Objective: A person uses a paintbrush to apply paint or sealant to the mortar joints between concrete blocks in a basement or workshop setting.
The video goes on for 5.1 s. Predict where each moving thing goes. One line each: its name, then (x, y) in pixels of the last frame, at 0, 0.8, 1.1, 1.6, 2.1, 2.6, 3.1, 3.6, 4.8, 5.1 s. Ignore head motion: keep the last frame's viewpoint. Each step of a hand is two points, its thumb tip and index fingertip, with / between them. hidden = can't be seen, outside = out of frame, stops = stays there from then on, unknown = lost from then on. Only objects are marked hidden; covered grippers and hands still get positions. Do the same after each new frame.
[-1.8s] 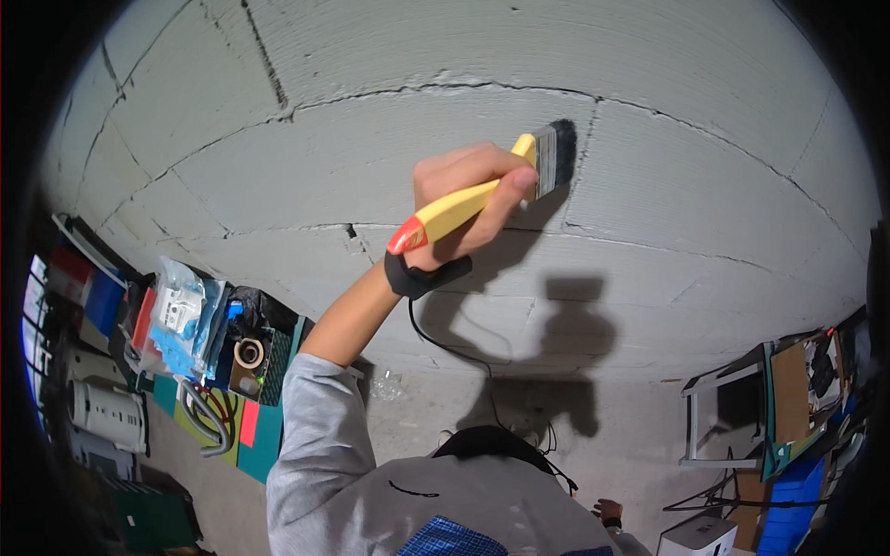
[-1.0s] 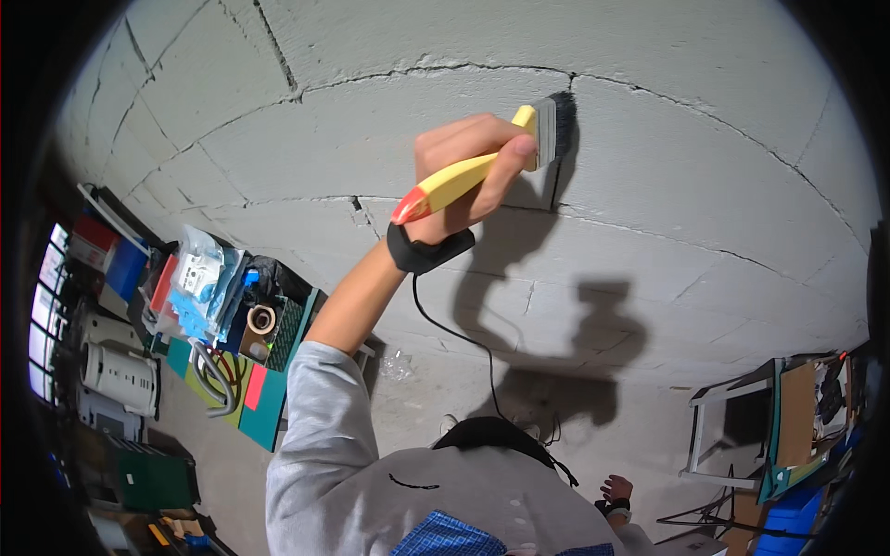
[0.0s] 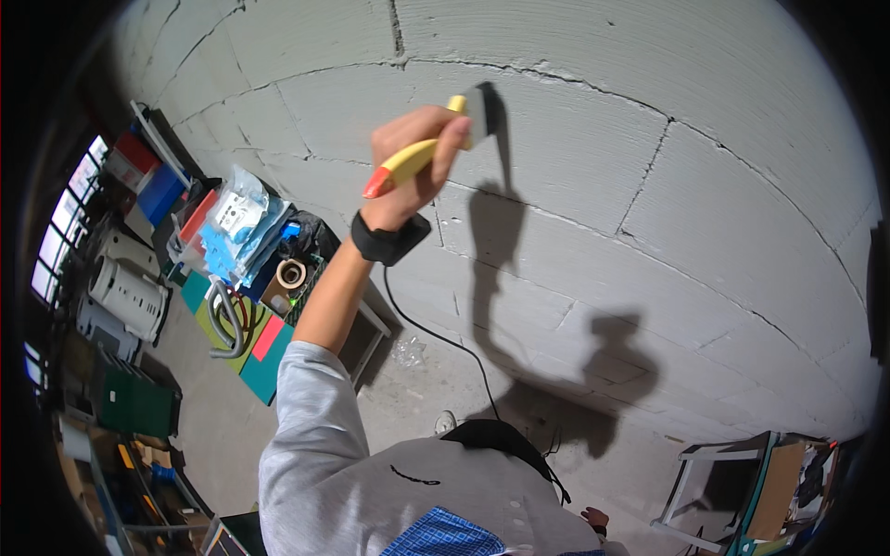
yellow-handled paintbrush: (435, 143) (333, 115) (351, 112) (307, 112) (273, 108) (565, 187) (482, 144) (483, 149) (335, 122) (359, 121)
left hand: (470, 108)/(466, 114) (350, 90)/(350, 98) (362, 93)/(361, 100) (317, 92)/(318, 97) (282, 88)/(282, 93) (597, 177)/(591, 180) (518, 119)/(515, 129) (510, 123)/(504, 132) (358, 97)/(355, 107) (372, 99)/(373, 104)
right hand: (589, 504)/(585, 502) (591, 495)/(589, 491) (585, 498)/(588, 492) (584, 501)/(583, 497) (586, 500)/(584, 499) (579, 521)/(577, 518) (571, 540)/(566, 536) (597, 504)/(595, 501) (592, 500)/(590, 499) (591, 499)/(589, 497)

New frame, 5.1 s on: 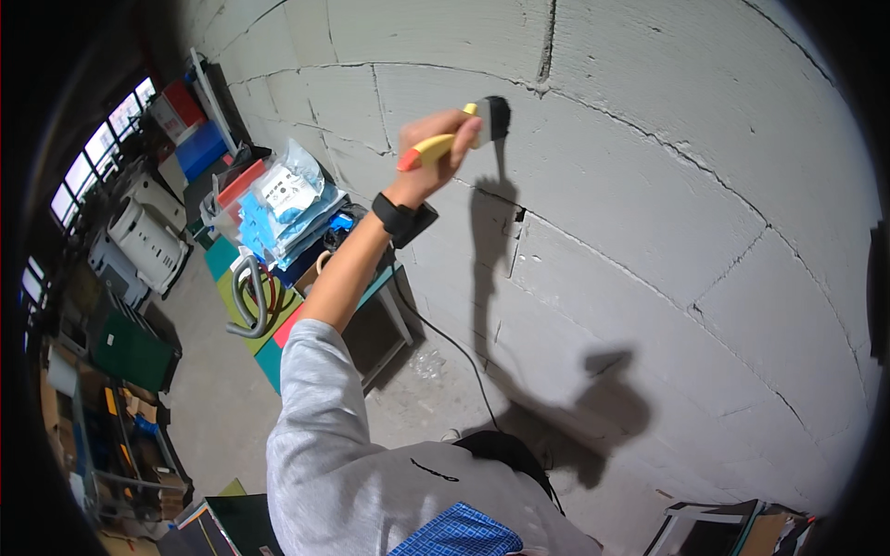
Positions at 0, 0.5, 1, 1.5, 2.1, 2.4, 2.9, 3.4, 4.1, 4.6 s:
yellow-handled paintbrush: (456, 138) (377, 122) (361, 108) (498, 187) (652, 261) (584, 228) (618, 254) (577, 221) (478, 171) (429, 159)
left hand: (477, 118)/(474, 122) (396, 99)/(391, 107) (368, 92)/(364, 96) (524, 163)/(515, 171) (681, 255)/(671, 258) (620, 214)/(613, 215) (642, 243)/(636, 242) (598, 206)/(592, 208) (499, 155)/(495, 155) (446, 140)/(443, 147)
right hand: (578, 538)/(576, 535) (564, 540)/(567, 534) (571, 544)/(572, 539) (580, 546)/(575, 542) outside (577, 550)/(574, 546) (574, 543)/(568, 539) (585, 532)/(582, 528) (593, 522)/(590, 518) (584, 520)/(580, 518)

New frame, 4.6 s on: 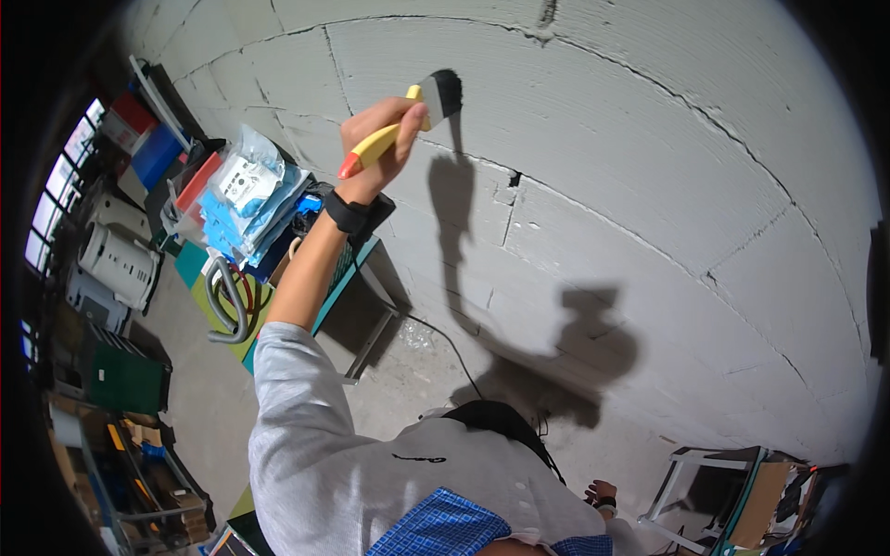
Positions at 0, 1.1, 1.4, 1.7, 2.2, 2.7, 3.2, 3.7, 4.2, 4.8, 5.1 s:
yellow-handled paintbrush: (402, 128) (461, 194) (661, 278) (665, 272) (662, 286) (653, 277) (604, 245) (484, 179) (430, 159) (358, 139) (330, 137)
left hand: (420, 104)/(416, 111) (492, 171)/(488, 176) (681, 273)/(677, 273) (683, 265)/(677, 265) (682, 275)/(674, 275) (677, 260)/(665, 261) (637, 228)/(624, 230) (520, 160)/(509, 164) (450, 141)/(443, 145) (375, 123)/(370, 125) (344, 115)/(340, 118)
right hand: (596, 477)/(592, 474) (593, 474)/(589, 469) (578, 506)/(575, 501) (563, 522)/(558, 518) (605, 485)/(601, 480) (588, 501)/(583, 499) (587, 494)/(584, 489) (574, 503)/(571, 499) (574, 488)/(571, 482) stops

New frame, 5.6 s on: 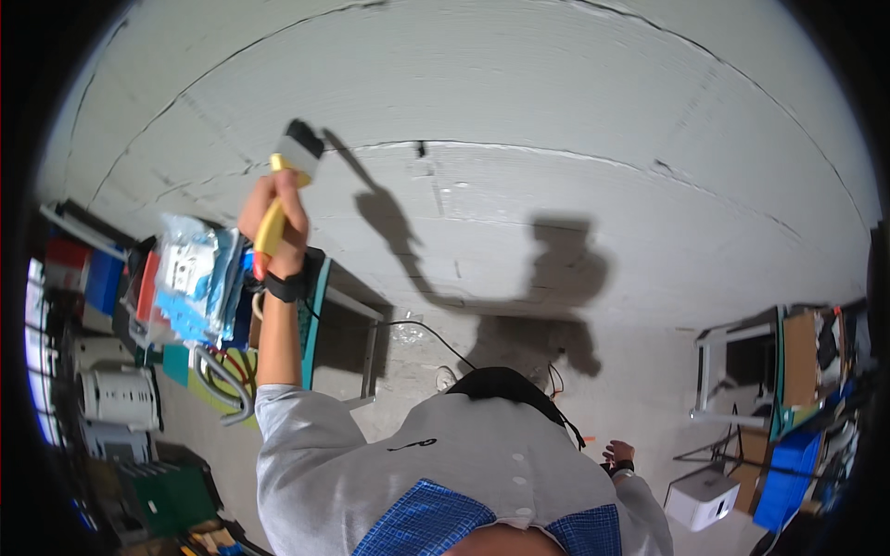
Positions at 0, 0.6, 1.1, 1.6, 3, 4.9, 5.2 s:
yellow-handled paintbrush: (284, 195) (613, 197) (495, 178) (486, 177) (320, 176) (464, 313) (483, 349)
left hand: (288, 167)/(295, 171) (638, 190)/(630, 192) (521, 156)/(513, 163) (510, 159)/(498, 161) (330, 159)/(327, 161) (475, 321)/(468, 311) (480, 358)/(488, 347)
right hand: (613, 440)/(609, 436) (594, 487)/(588, 484) (619, 456)/(614, 452) (614, 443)/(611, 441) (614, 411)/(609, 409) (510, 322)/(491, 275) (479, 356)/(454, 312)

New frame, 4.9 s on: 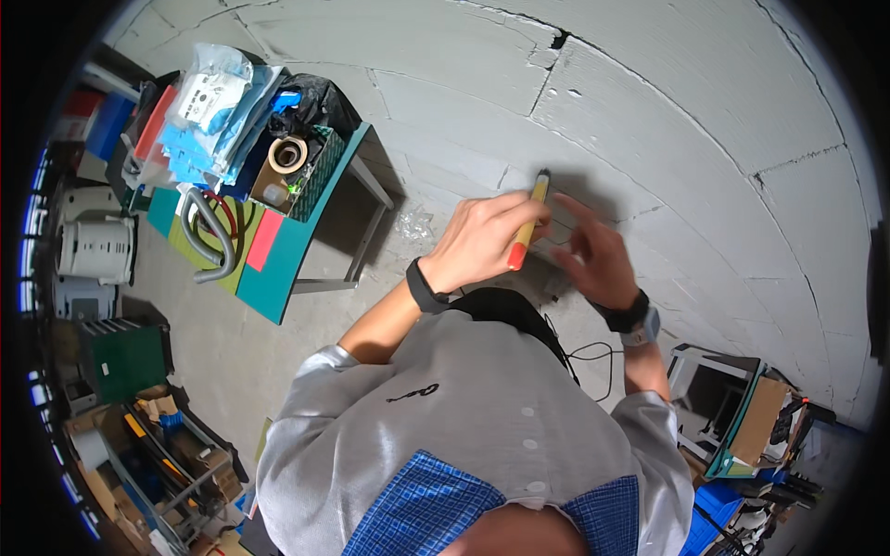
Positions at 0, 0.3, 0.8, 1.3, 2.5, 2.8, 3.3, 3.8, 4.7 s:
yellow-handled paintbrush: (531, 218) (534, 263) (541, 256) (418, 165) (423, 124) (393, 110) (453, 136) (446, 127) (511, 160)
left hand: (539, 231)/(538, 218) (527, 272)/(541, 263) (481, 282)/(486, 263) (346, 255)/(351, 248) (342, 231)/(348, 227) (330, 232)/(336, 228) (318, 236)/(323, 232) (320, 237)/(325, 232) (379, 258)/(386, 255)
right hand: (565, 248)/(568, 192) (524, 269)/(519, 213) (526, 255)/(528, 250) (409, 168)/(407, 162) (426, 133)/(415, 121) (395, 118)/(387, 111) (444, 137)/(447, 132) (438, 129)/(439, 125) (510, 169)/(505, 159)

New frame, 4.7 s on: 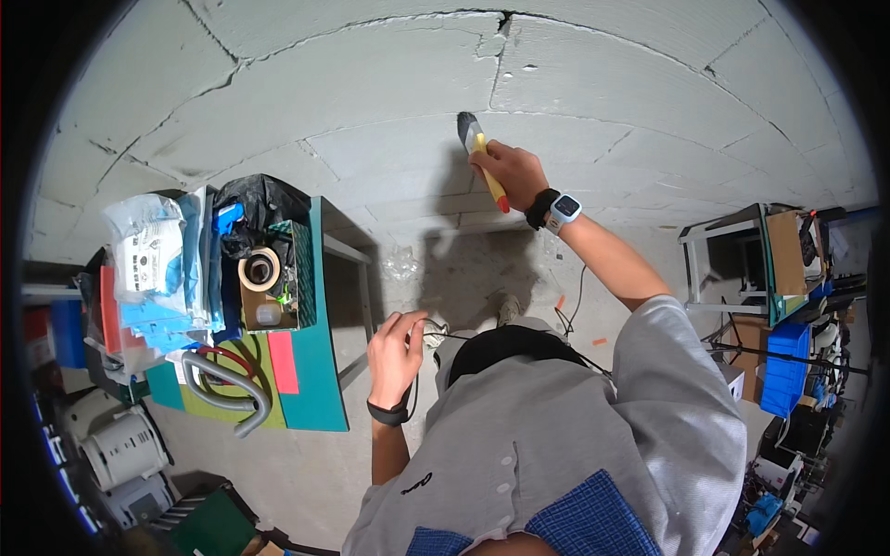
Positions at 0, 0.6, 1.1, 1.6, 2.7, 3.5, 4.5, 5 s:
yellow-handled paintbrush: (483, 160) (521, 162) (567, 166) (624, 170) (405, 194) (397, 166) (512, 172) (570, 168)
left hand: (419, 319)/(422, 312) (431, 316)/(434, 310) (439, 314)/(442, 308) (438, 312)/(439, 306) (388, 345)/(388, 338) (363, 344)/(365, 336) (419, 312)/(424, 304) (430, 308)/(432, 302)
right hand: (485, 168)/(476, 162) (531, 169)/(523, 160) (567, 169)/(564, 161) (618, 172)/(615, 163) (404, 200)/(394, 193) (399, 175)/(392, 170) (515, 180)/(505, 169) (570, 172)/(564, 159)

